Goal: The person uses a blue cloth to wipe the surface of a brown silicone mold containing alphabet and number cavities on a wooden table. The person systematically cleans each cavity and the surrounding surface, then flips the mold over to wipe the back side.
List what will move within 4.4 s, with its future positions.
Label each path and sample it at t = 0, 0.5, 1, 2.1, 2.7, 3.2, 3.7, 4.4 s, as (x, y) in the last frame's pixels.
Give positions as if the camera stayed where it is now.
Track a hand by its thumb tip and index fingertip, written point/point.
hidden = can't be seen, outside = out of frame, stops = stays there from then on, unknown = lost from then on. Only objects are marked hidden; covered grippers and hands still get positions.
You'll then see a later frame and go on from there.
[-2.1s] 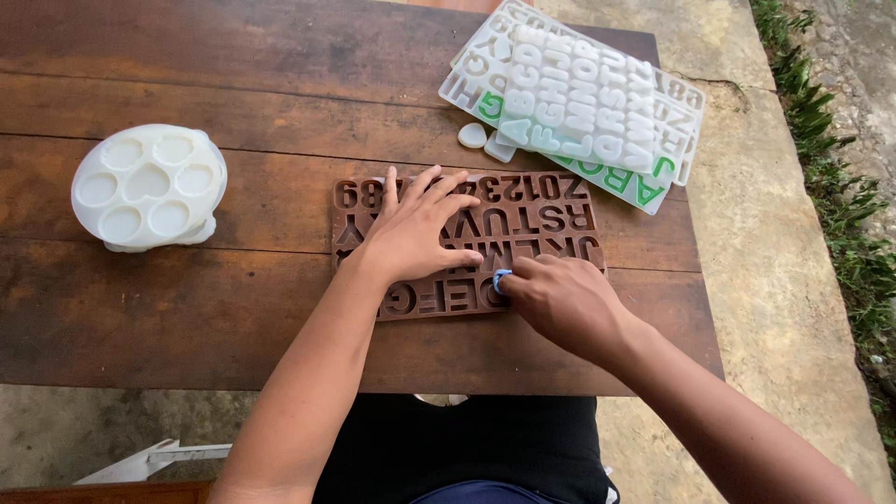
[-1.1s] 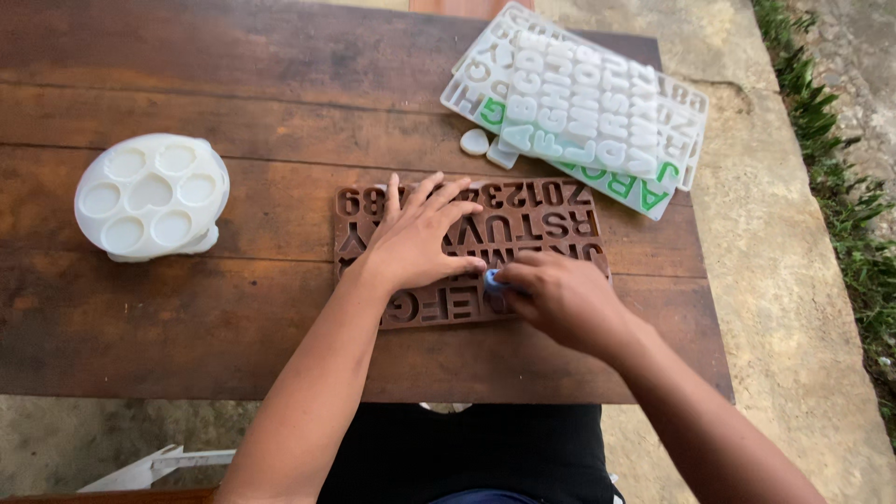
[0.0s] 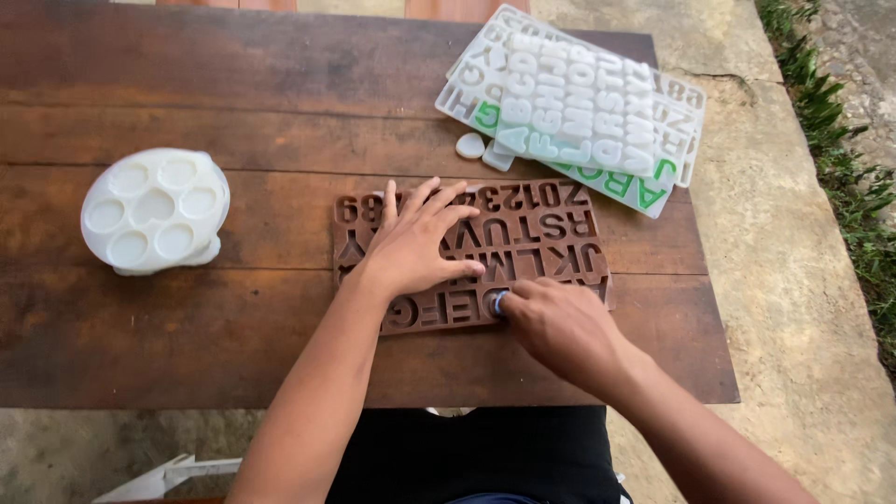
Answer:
blue cloth: (501, 302) (467, 290) (463, 294) (458, 310) (463, 309) (456, 324) (462, 321) (465, 321)
left hand: (486, 273)/(474, 216) (461, 225)/(460, 189) (458, 228)/(451, 195) stops
right hand: (515, 318)/(517, 317) (477, 312)/(476, 298) (474, 305)/(482, 306) (473, 327)/(471, 318) (475, 318)/(480, 320) (471, 335)/(471, 330) (477, 337)/(476, 329) (479, 335)/(477, 326)

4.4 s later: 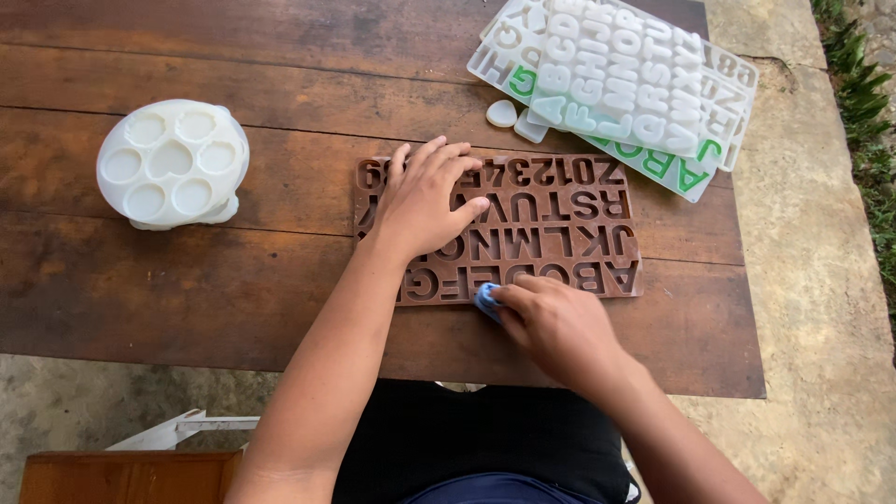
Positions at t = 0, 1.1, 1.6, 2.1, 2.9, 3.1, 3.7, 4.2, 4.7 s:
blue cloth: (487, 300) (441, 298) (447, 296) (456, 281) (455, 286) (422, 272) (404, 276) (405, 284) (431, 288)
left hand: (483, 205)/(478, 167) (483, 205)/(478, 170) (483, 204)/(478, 169) (483, 205)/(477, 171) (475, 192)/(475, 168) (470, 172)/(474, 152) (463, 169)/(466, 151) (466, 172)/(468, 154) (467, 175)/(469, 158)
right hand: (501, 315)/(500, 305) (458, 314)/(457, 312) (468, 313)/(463, 306) (473, 299)/(474, 294) (467, 301)/(475, 294) (436, 284)/(435, 285) (424, 285)/(426, 287) (425, 296)/(430, 299) (434, 297)/(451, 301)

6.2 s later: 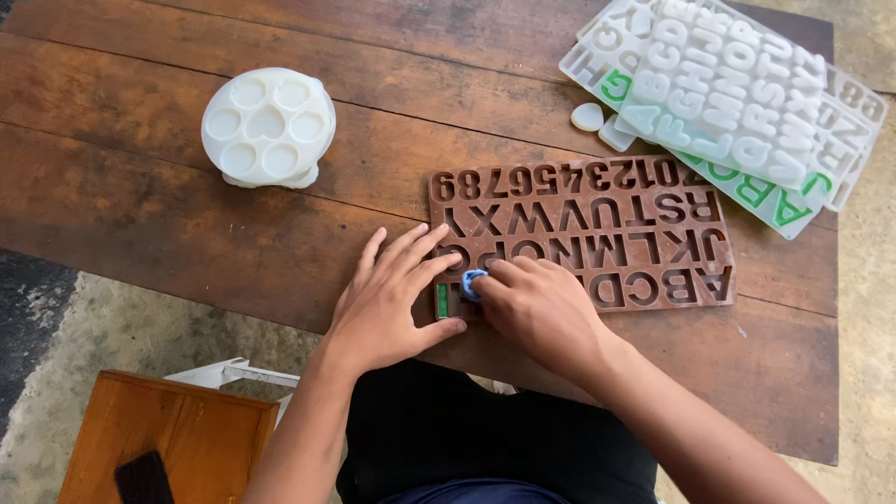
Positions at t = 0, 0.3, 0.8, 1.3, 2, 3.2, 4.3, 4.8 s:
brown silicone alphabet mold: (577, 235) (577, 235) (577, 235) (577, 235) (577, 235) (611, 247) (483, 273) (483, 273)
blue cloth: (473, 286) (473, 312) (473, 310) (449, 298) (452, 304) (780, 328) (684, 290) (624, 182)
left hand: (466, 332)/(459, 258) (462, 330)/(458, 258) (454, 326)/(455, 263) (455, 327)/(456, 263) (465, 337)/(460, 262) (459, 282)/(462, 281) (442, 217)/(421, 179) (597, 266)/(574, 202)
right hand: (486, 300)/(488, 298) (490, 326)/(492, 329) (489, 328)/(494, 327) (461, 316)/(465, 316) (473, 314)/(472, 314) (786, 339)/(793, 321) (681, 296)/(693, 273) (619, 190)/(627, 170)

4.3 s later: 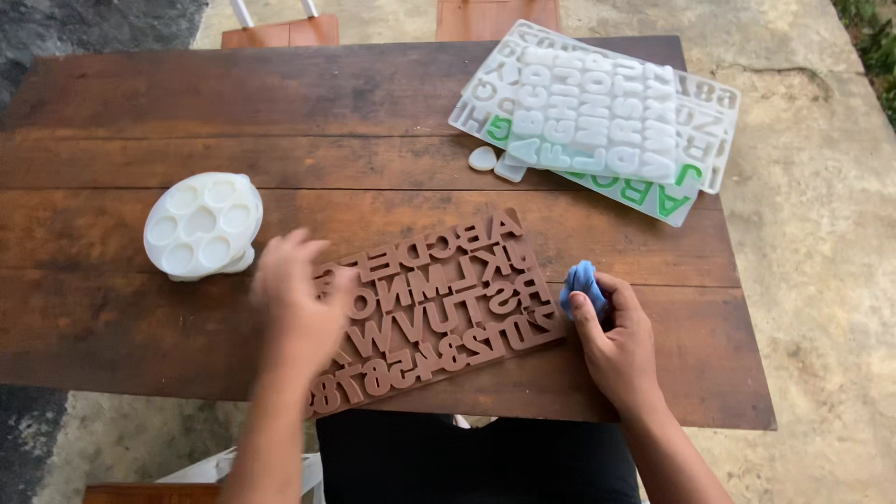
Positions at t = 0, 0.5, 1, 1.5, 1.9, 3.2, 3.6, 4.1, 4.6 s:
blue cloth: (582, 291) (510, 208) (498, 213) (499, 212) (501, 218) (532, 280) (481, 256) (506, 280) (514, 283)
left hand: (352, 273)/(326, 244) (498, 286)/(473, 234) (496, 287)/(471, 236) (495, 285)/(469, 235) (494, 285)/(470, 236) (494, 287)/(469, 234) (494, 284)/(472, 230) (497, 293)/(467, 231) (499, 294)/(467, 233)
right hand: (579, 297)/(588, 274) (507, 216)/(511, 198) (501, 222)/(506, 210) (496, 221)/(497, 201) (505, 220)/(507, 211) (537, 287)/(532, 272) (488, 268)/(489, 259) (519, 282)/(518, 276) (527, 287)/(521, 276)

